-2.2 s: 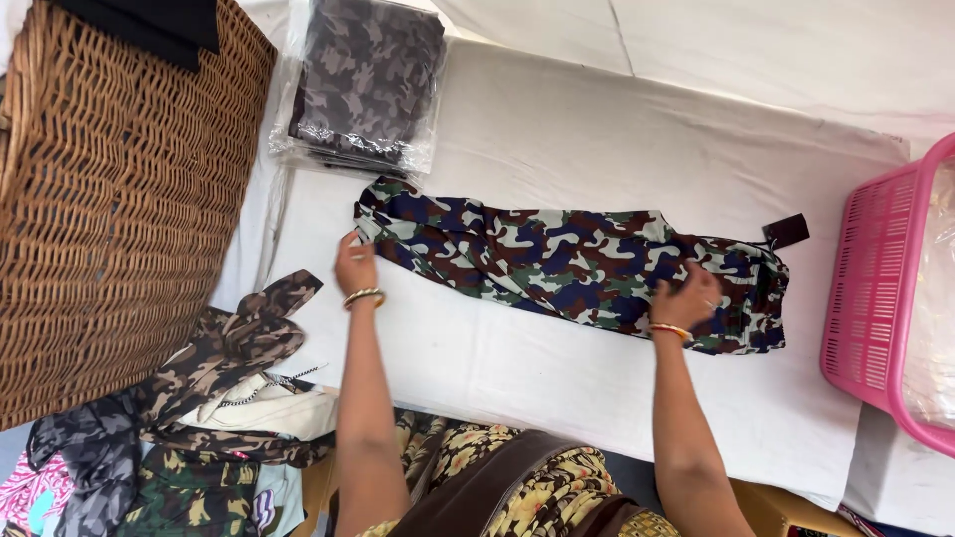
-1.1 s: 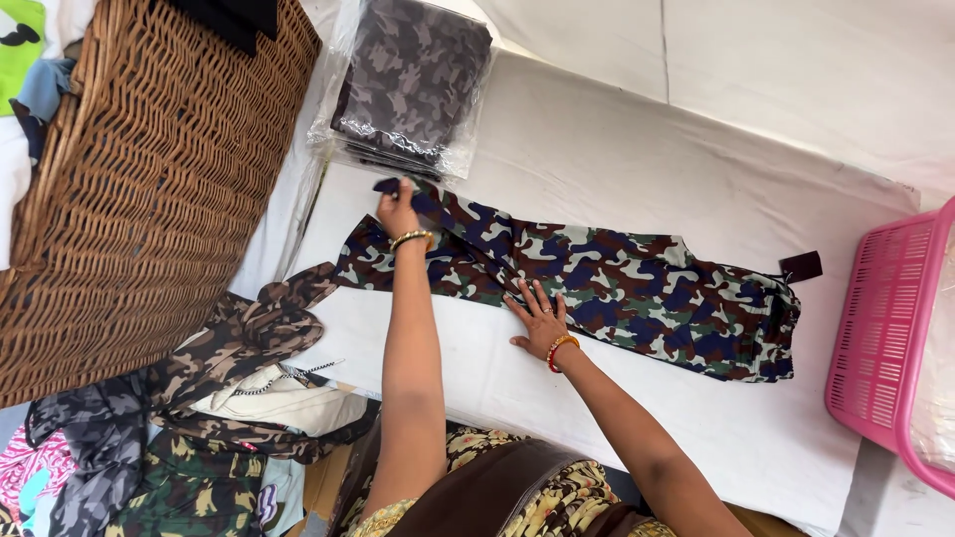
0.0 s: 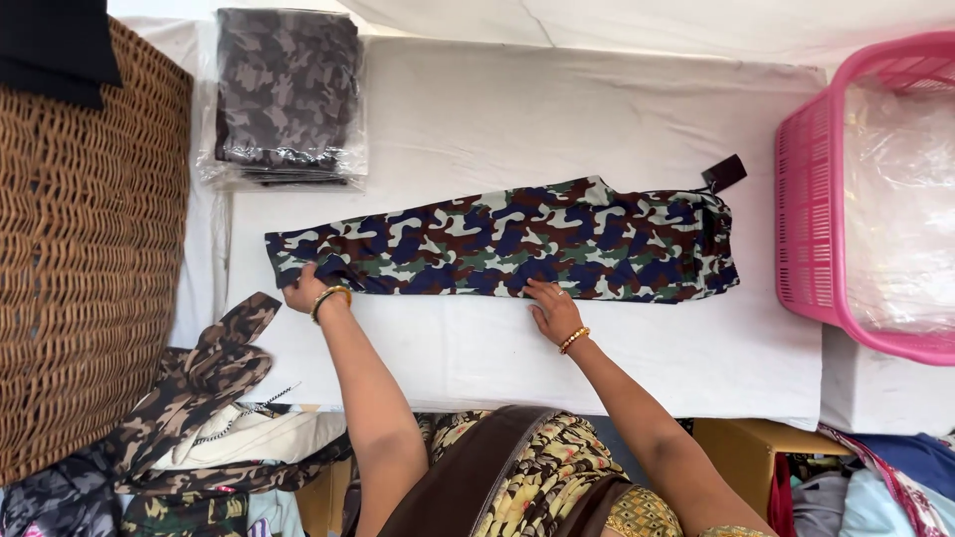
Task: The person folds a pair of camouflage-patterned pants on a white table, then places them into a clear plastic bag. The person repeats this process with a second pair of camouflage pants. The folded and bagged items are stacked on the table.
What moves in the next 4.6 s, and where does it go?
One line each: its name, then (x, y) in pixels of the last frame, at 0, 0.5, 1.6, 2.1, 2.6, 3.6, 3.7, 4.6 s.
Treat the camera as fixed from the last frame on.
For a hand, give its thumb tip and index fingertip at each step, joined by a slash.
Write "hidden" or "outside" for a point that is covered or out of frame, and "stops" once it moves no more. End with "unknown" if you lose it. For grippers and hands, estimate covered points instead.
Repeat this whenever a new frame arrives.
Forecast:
blue-green camouflage pants: (515, 243) (591, 246) (594, 251) (601, 248) (602, 253) (607, 251) (606, 250) (592, 246)
left hand: (312, 257)/(304, 261) (553, 314)/(561, 309) (511, 264)/(505, 232) (521, 259)/(522, 224) (466, 226)/(448, 197) (458, 294)/(485, 272) (452, 295)/(478, 271) (442, 284)/(446, 260)
right hand: (532, 305)/(525, 286) (611, 259)/(613, 253) (585, 264)/(599, 233) (601, 241)/(619, 214) (741, 292)/(763, 294) (712, 294)/(745, 298) (711, 294)/(746, 299) (704, 293)/(721, 298)

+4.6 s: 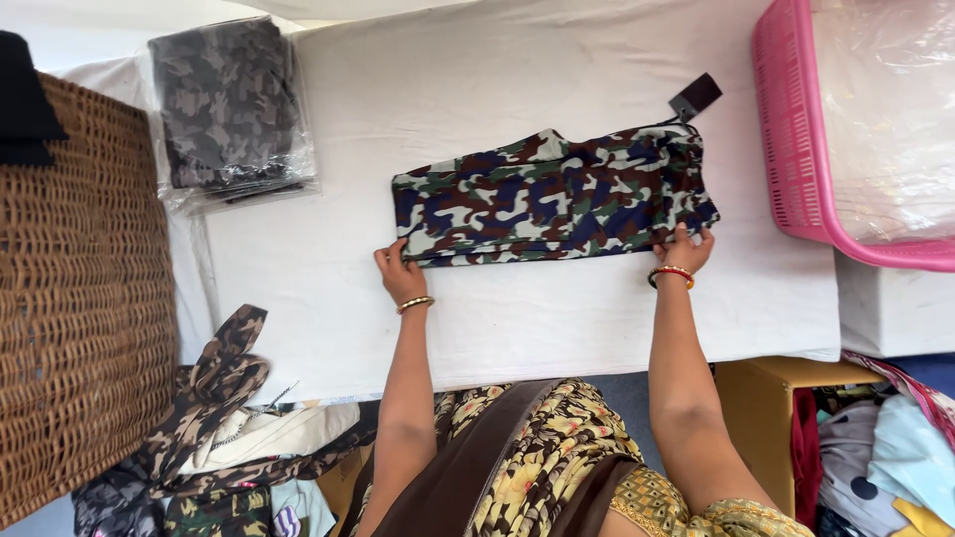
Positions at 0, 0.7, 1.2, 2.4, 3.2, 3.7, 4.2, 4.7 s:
blue-green camouflage pants: (552, 198) (532, 209) (534, 205) (547, 201) (531, 201) (518, 200) (524, 203) (595, 205)
left hand: (409, 266)/(407, 242) (390, 277)/(397, 253) (413, 267)/(401, 241) (438, 236)/(419, 211) (392, 273)/(388, 248) (381, 242)/(363, 230) (386, 231)/(377, 231) (595, 262)/(589, 218)
right hand: (679, 224)/(700, 226) (678, 231)/(700, 235) (551, 211)/(559, 203) (535, 218)/(547, 188) (446, 257)/(447, 213) (419, 263)/(406, 223) (434, 243)/(427, 222) (633, 198)/(609, 195)

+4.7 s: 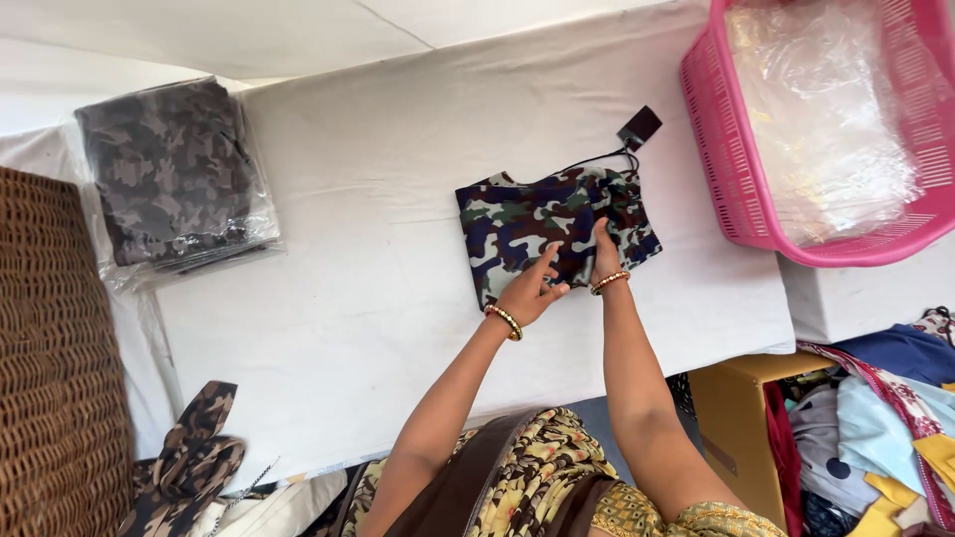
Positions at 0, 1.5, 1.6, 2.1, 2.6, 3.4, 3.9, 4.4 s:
blue-green camouflage pants: (555, 231) (490, 195) (493, 200) (498, 209) (506, 205) stops
left hand: (564, 288)/(552, 245) (461, 296)/(465, 278) (470, 308)/(467, 287) (484, 289)/(483, 285) (505, 275)/(505, 271) (531, 272)/(530, 259) (542, 272)/(540, 266) (547, 284)/(543, 275)
right hand: (590, 220)/(567, 218) (561, 261)/(538, 246) (561, 276)/(539, 258) (501, 312)/(509, 255) (544, 277)/(555, 260) (594, 286)/(598, 285) (548, 262)/(551, 257) (571, 263)/(579, 251)

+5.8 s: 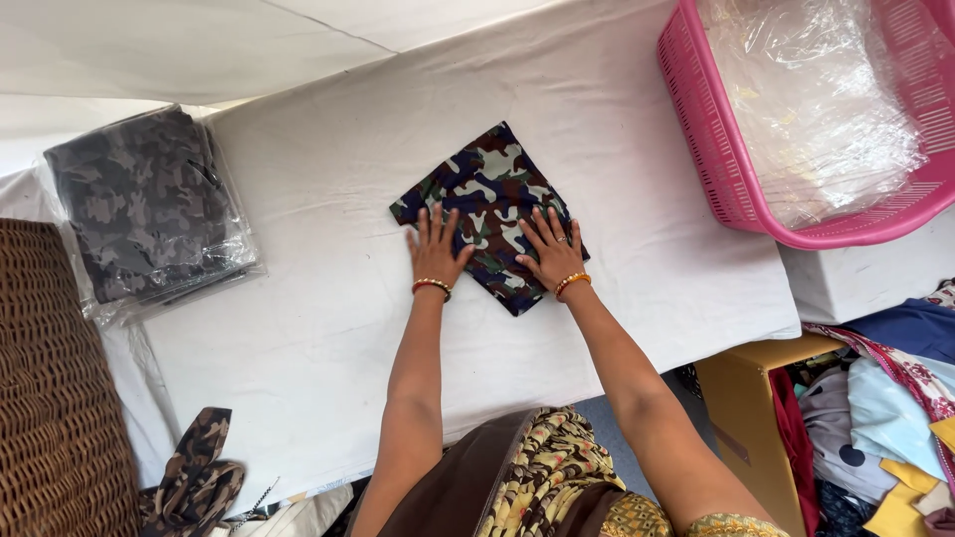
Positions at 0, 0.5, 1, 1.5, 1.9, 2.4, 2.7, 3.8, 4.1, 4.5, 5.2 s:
blue-green camouflage pants: (492, 213) (489, 215) (487, 209) (472, 241) (466, 240) (462, 243) (463, 258) (468, 281) stops
clear plastic bag: hidden hidden hidden hidden (801, 98) (748, 44) (618, 119) (490, 226) (480, 217) (463, 224) (447, 217)
clear plastic bag: hidden hidden hidden hidden (809, 98) (768, 49) (639, 128) (562, 129) (549, 120) (780, 49) (817, 79)
left hand: (475, 246)/(463, 209) (498, 280)/(466, 280) (500, 271)/(482, 278) (451, 300)/(449, 299) (447, 298)/(444, 296) (445, 300)/(437, 295) (443, 311)/(437, 305) (443, 271)/(422, 259) (462, 282)/(449, 248) (428, 284)/(415, 247) (416, 270)/(394, 233)
right hand: (512, 255)/(516, 218) (550, 242)/(568, 212) (548, 246)/(565, 229) (771, 138)/(788, 131) (722, 158)/(739, 123) (717, 117)/(712, 107) (557, 179)/(550, 171) (591, 187)/(623, 167) (580, 163)/(592, 145) (866, 67)/(876, 54) (693, 172)/(712, 152)

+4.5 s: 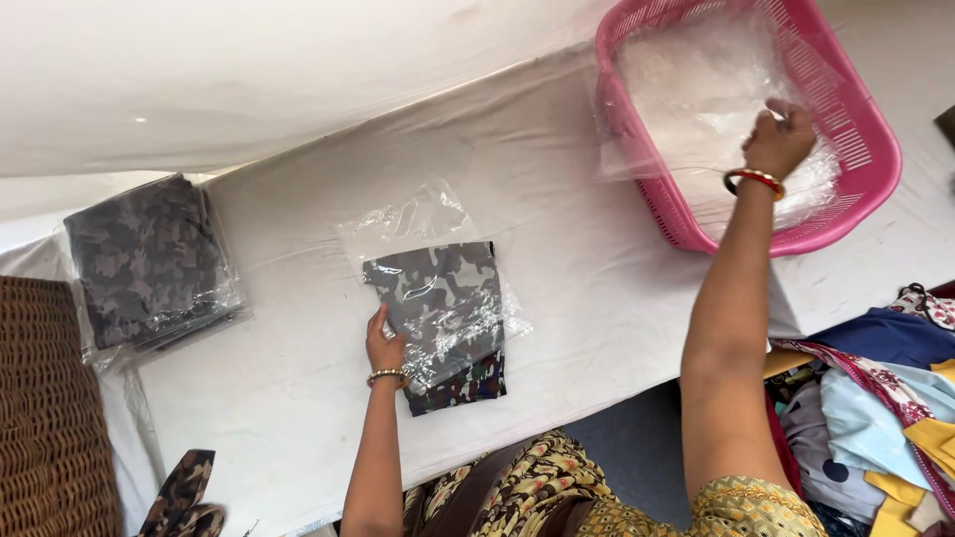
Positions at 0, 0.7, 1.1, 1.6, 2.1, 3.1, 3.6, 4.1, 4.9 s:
blue-green camouflage pants: (443, 322) (443, 322) (439, 343) (442, 339) (443, 327) (575, 287) (551, 291) (551, 291) (535, 309)
clear plastic bag: (430, 276) (415, 270) (406, 258) (406, 258) (406, 258) (404, 259) (375, 238) (387, 226) (405, 236)
clear plastic bag: (686, 104) (707, 130) hidden hidden hidden hidden hidden hidden hidden
left hand: (401, 335)/(386, 300) (389, 322)/(366, 288) (389, 365)/(356, 358) (440, 373)/(411, 364) (463, 353)/(459, 356) (439, 324)/(438, 309) (420, 299)/(422, 278) (403, 299)/(387, 291) (403, 320)/(411, 289)
right hand: (762, 114)/(767, 103) (620, 214)/(633, 196) (486, 365)/(506, 334) (465, 363)/(482, 322) (467, 380)/(476, 322) (605, 344)/(598, 289) (581, 343)/(583, 288) (573, 338)/(579, 286) (560, 355)/(563, 303)

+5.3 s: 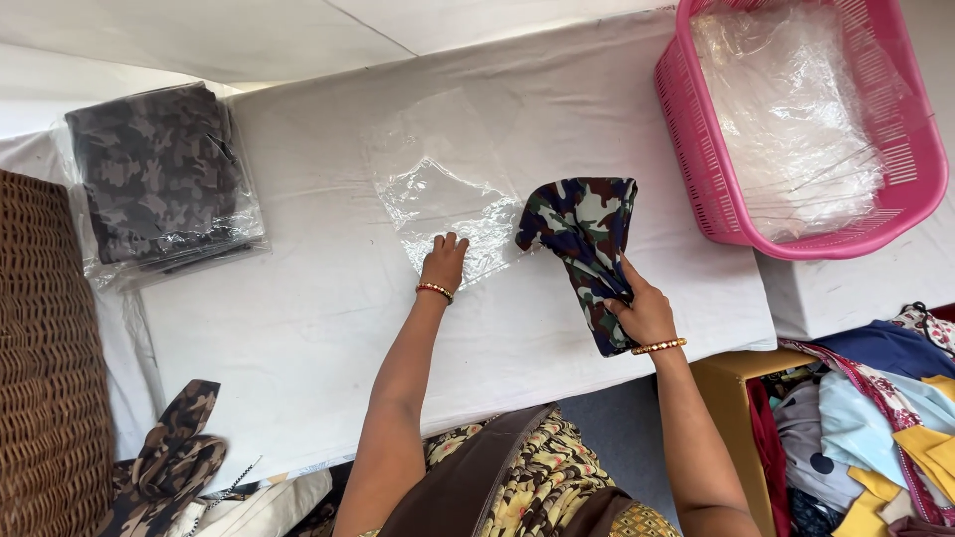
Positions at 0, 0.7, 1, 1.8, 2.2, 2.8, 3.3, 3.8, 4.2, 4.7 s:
blue-green camouflage pants: (588, 251) (566, 281) (538, 284) (533, 293) (512, 262) (526, 234) (525, 246) (525, 225) (528, 228) (534, 232)
clear plastic bag: (445, 186) (450, 180) (460, 180) (477, 179) (482, 162) (503, 182) (497, 189) (503, 185) (496, 181) (500, 172)
left hand: (455, 262)/(467, 242) (464, 256)/(486, 233) (486, 236)/(484, 236) (500, 236)/(517, 227) (503, 240)/(517, 230) (527, 277)/(529, 249) (534, 290)/(509, 289) (546, 277)/(529, 270) (522, 255)/(506, 252) (530, 246)/(503, 213)
right hand: (606, 303)/(621, 250) (595, 332)/(594, 282) (576, 340)/(551, 305) (548, 319)/(549, 269) (532, 307)/(539, 264) (551, 287)/(561, 236) (555, 294)/(578, 241) (551, 309)/(566, 259) (579, 298)/(578, 271) (581, 312)/(566, 288)

